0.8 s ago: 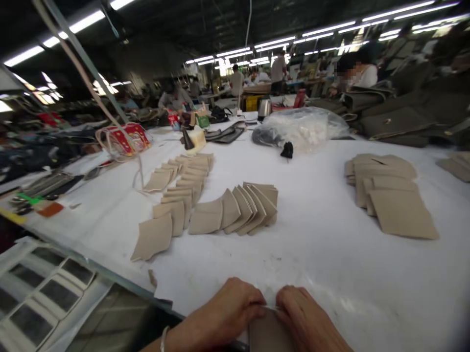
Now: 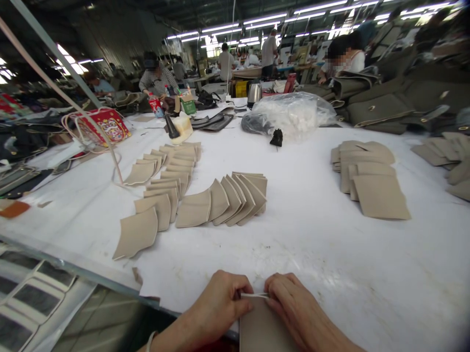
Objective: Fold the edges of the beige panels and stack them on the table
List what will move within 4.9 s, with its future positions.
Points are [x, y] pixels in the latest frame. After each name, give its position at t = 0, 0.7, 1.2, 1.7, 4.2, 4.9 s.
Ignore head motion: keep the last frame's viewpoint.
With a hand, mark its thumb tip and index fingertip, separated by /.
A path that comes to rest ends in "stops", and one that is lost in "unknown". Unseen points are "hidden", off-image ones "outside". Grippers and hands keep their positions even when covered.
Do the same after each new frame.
beige panel: [262, 329] [269, 332] [273, 335] [284, 341] [370, 245] [370, 245]
beige panel: [194, 209] [194, 209] [194, 209] [194, 209] [238, 250] [261, 298]
left hand: [247, 308]/[254, 308] [260, 303]/[273, 309] [261, 303]/[273, 314] [276, 305]/[279, 316] [245, 269]/[251, 266] [250, 269]/[255, 275]
right hand: [271, 295]/[271, 307] [277, 298]/[279, 312] [277, 305]/[284, 316] [287, 308]/[297, 321] [249, 266]/[247, 273] [285, 280]/[271, 285]

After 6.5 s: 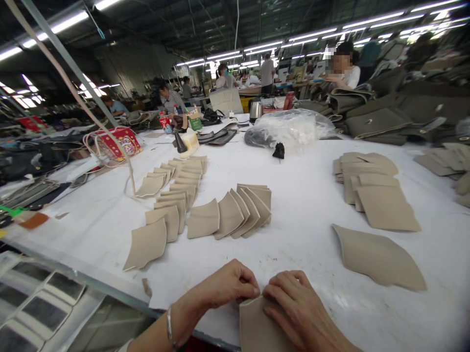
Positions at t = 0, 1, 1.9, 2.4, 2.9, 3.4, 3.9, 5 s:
beige panel: [261, 327] [272, 315] [273, 337] [279, 339] [293, 342] [302, 346] [299, 342] [328, 300]
left hand: [257, 298]/[257, 304] [276, 290]/[264, 302] [259, 303]/[252, 320] [270, 307]/[275, 315] [274, 304]/[278, 318] [286, 312]/[287, 322] [286, 307]/[286, 322] [288, 285]/[286, 292]
right hand: [270, 302]/[267, 304] [273, 320]/[273, 308] [283, 304]/[280, 317] [285, 300]/[286, 316] [286, 310]/[291, 317] [300, 313]/[310, 321] [308, 308]/[320, 324] [338, 288]/[337, 303]

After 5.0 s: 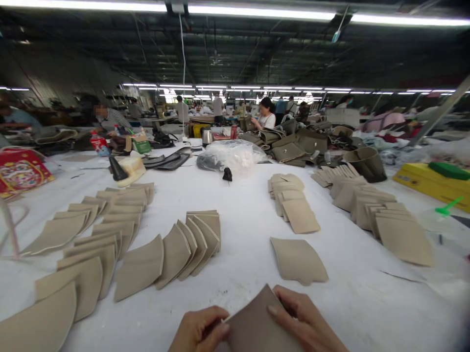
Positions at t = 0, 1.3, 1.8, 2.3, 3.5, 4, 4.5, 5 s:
beige panel: [258, 324] hidden hidden [300, 260] stops
beige panel: [140, 268] [140, 268] [139, 264] [214, 311] outside outside outside outside
left hand: [230, 320]/[231, 329] [193, 285]/[192, 269] [151, 279]/[158, 280] [229, 317]/[234, 318] [217, 332]/[223, 338] [217, 335]/[223, 341] [220, 346]/outside [208, 314]/[212, 322]

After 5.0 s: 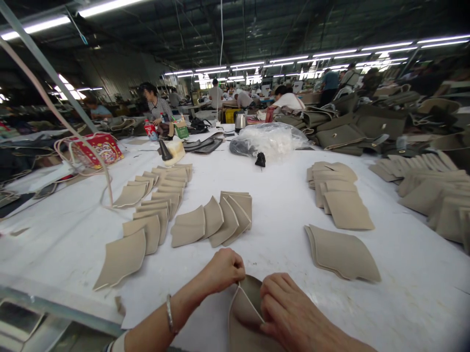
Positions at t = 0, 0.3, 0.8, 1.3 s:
beige panel: [250, 319] [247, 330] [250, 338] [252, 340]
left hand: [242, 275]/[245, 282] [258, 300]/[244, 308] [244, 314]/[248, 323] [251, 315]/[257, 322]

